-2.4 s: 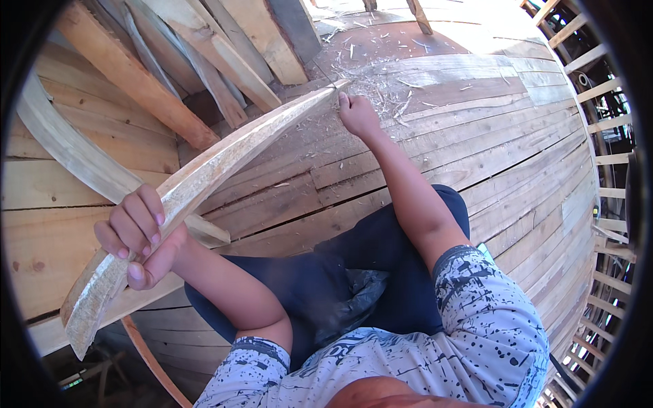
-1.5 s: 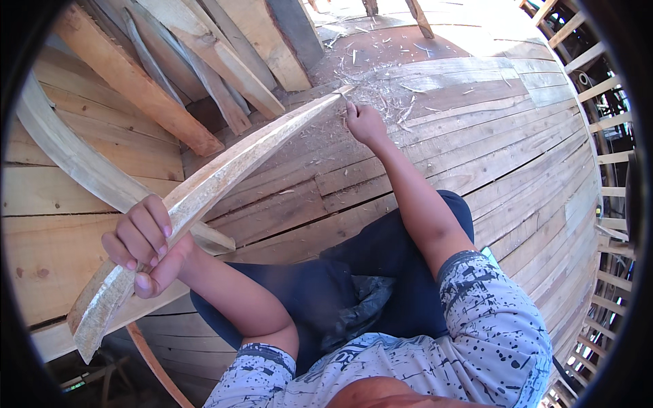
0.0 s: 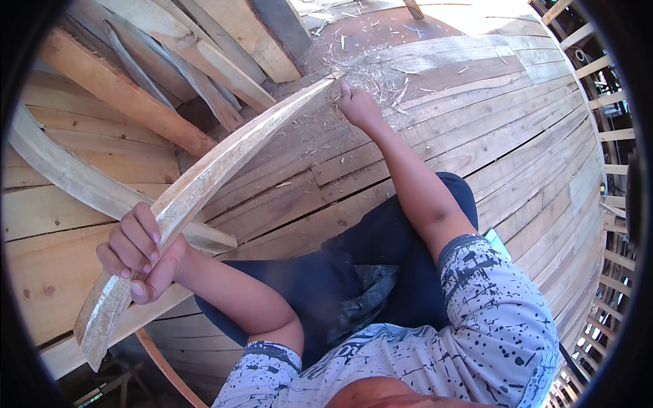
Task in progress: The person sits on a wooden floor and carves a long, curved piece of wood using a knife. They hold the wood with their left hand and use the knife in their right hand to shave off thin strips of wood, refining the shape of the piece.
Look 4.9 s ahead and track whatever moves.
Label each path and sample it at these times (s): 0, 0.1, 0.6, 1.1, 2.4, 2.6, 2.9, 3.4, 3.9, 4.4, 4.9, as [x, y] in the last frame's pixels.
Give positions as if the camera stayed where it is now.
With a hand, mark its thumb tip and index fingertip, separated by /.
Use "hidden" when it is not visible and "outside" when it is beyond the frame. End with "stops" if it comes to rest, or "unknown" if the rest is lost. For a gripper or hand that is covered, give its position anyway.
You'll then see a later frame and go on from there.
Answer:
long curved piece of wood: [204, 180] [205, 179] [207, 176] [203, 183] [269, 271] [263, 262] [266, 258] [270, 249] [260, 248] [257, 244] [255, 246]
carving knife: [339, 82] [323, 88] [340, 84] [285, 110] [320, 95] [307, 107] [322, 101] [324, 94] [311, 96] [328, 112] [311, 99]
left hand: [139, 291]/[130, 276] [137, 290]/[129, 273] [136, 289]/[128, 273] [136, 283]/[124, 270] [249, 332]/[219, 318] [246, 331]/[217, 319] [257, 337]/[228, 327] [262, 337]/[232, 327] [248, 339]/[220, 327] stops
right hand: [335, 90]/[338, 104] [327, 94]/[331, 105] [334, 93]/[338, 102] [301, 110]/[309, 124] [326, 114]/[333, 140] [323, 117]/[338, 148] [331, 111]/[346, 136] [330, 104]/[347, 130] [318, 108]/[335, 136] [324, 106]/[345, 131] [323, 107]/[346, 135]

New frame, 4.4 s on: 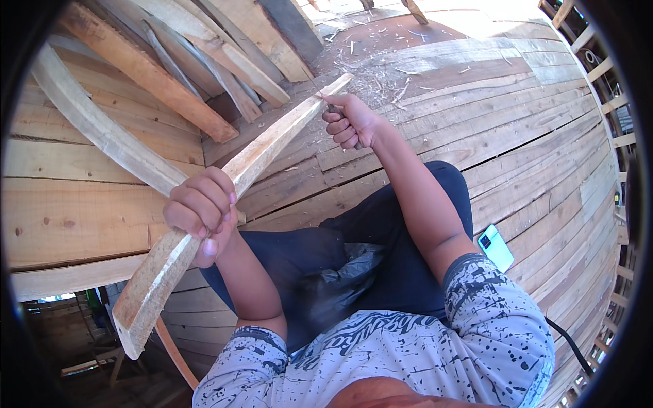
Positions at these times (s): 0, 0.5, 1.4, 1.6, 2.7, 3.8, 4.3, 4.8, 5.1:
long curved piece of wood: [241, 169] [238, 169] [234, 171] [232, 171] [226, 174] stops
carving knife: [326, 101] [313, 89] [324, 89] [325, 87] [304, 91] [308, 91] [318, 104] [307, 90] [308, 92]
left hand: [219, 243]/[199, 233] [214, 241]/[199, 231] [211, 241]/[194, 229] [210, 242]/[194, 230] [197, 239]/[184, 230] stops
right hand: [324, 96]/[341, 117] [323, 97]/[342, 121] [333, 96]/[343, 117] [331, 96]/[339, 117] [321, 98]/[331, 118] [316, 101]/[333, 124] [316, 100]/[334, 120] [315, 100]/[331, 128] [315, 99]/[337, 124]

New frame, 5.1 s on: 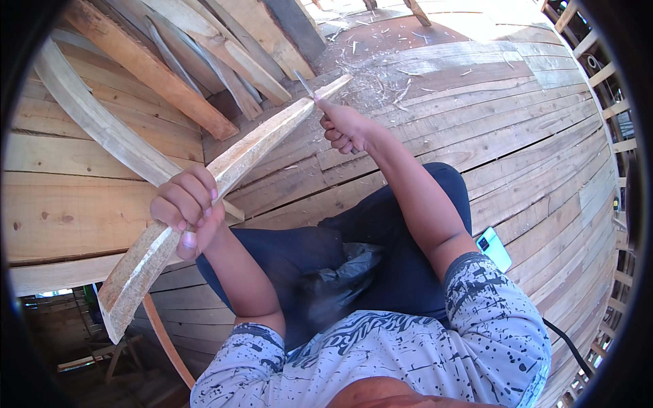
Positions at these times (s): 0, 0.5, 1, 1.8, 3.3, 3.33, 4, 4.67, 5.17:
long curved piece of wood: [225, 170] [222, 172] [226, 174] [223, 173] [228, 175] [230, 175] [267, 127] outside [149, 116]
carving knife: [309, 91] [313, 100] [308, 91] [307, 91] [316, 98] [315, 96] [414, 41] outside [190, 157]
left hand: [194, 239]/[182, 228] [192, 235]/[179, 225] [197, 236]/[182, 227] [193, 237]/[179, 229] [203, 241]/[186, 231] [205, 242]/[188, 232] [278, 185]/[242, 114] [277, 179]/[277, 140] [257, 129]/[222, 110]
right hand: [316, 98]/[338, 123] [319, 100]/[334, 122] [328, 95]/[334, 118] [323, 99]/[333, 121] [320, 106]/[325, 132] [317, 105]/[320, 133] [395, 37]/[383, 54] outside [199, 167]/[198, 128]

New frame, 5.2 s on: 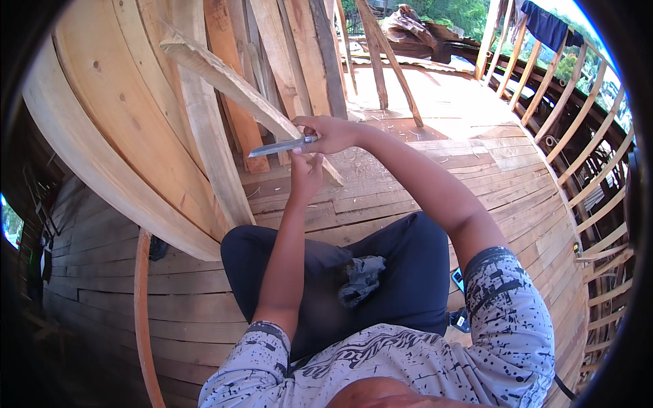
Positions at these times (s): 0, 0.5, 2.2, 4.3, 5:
long curved piece of wood: [260, 107] [241, 143] [249, 140] [290, 117] [294, 128]
carving knife: [286, 146] [315, 141] [312, 153] [331, 171] [331, 169]
left hand: [324, 154]/[300, 135] [295, 157]/[285, 140] [302, 154]/[294, 139] [321, 127]/[310, 121] [297, 114]/[287, 106]
right hand: [298, 152]/[296, 132] [326, 156]/[328, 149] [558, 207]/[527, 186] [333, 181]/[334, 191] [335, 175]/[333, 189]

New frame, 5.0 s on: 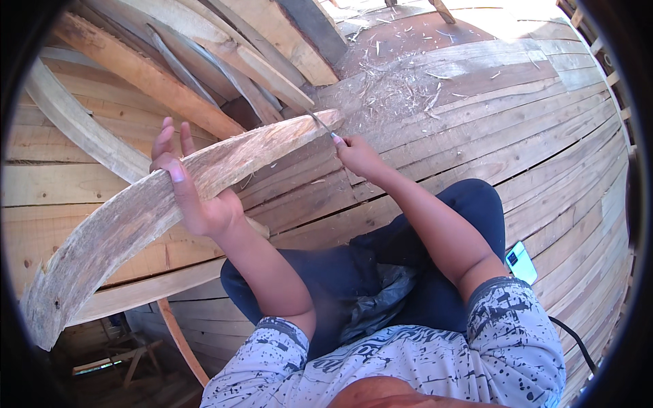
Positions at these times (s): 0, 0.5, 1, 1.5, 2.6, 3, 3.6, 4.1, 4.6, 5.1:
long curved piece of wood: [189, 182] [178, 194] [191, 186] [191, 179] [188, 172] [188, 181] [185, 183] [189, 185] stops
carving knife: [326, 129] [323, 122] [288, 134] [310, 122] [308, 120] [281, 134] [285, 134] [268, 132] [266, 138] [270, 135]
left hand: [175, 164]/[166, 144] [189, 165]/[180, 166] [186, 170]/[166, 170] [183, 169]/[166, 170] [170, 170]/[160, 172] [167, 172]/[157, 176] [182, 170]/[175, 170] [183, 170]/[178, 173] stops
right hand: [334, 138]/[338, 154] [325, 129]/[333, 148] [305, 138]/[317, 154] [317, 130]/[326, 149] [315, 130]/[324, 148] [301, 145]/[315, 157] [301, 142]/[314, 156] [294, 145]/[310, 156] stops

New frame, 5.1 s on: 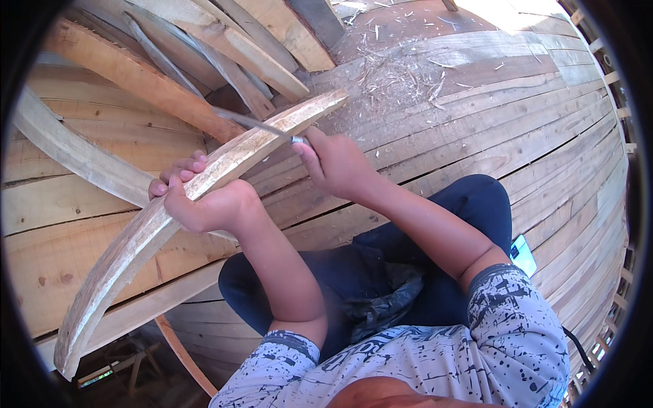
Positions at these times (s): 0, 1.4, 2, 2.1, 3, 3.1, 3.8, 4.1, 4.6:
long curved piece of wood: [175, 202] [171, 219] [152, 117] [157, 72] outside outside [151, 92] [146, 122] [163, 191]
carving knife: [267, 128] [277, 119] [317, 61] [335, 64] [331, 85] [347, 106] [319, 103] [349, 110] [326, 106]
left hand: [173, 176]/[163, 181] [173, 179]/[152, 192] [238, 86]/[193, 85] [253, 64]/[204, 52] [318, 18]/outside [298, 20]/outside [246, 71]/[215, 69] [249, 88]/[214, 90] [227, 142]/[184, 150]
right hand: [300, 139]/[315, 146] [306, 139]/[321, 150] [335, 107]/[338, 121] [338, 101]/[341, 115] [350, 112]/[352, 119] [355, 113]/[360, 122] [329, 120]/[337, 122] [358, 119]/[363, 121] [337, 121]/[339, 144]

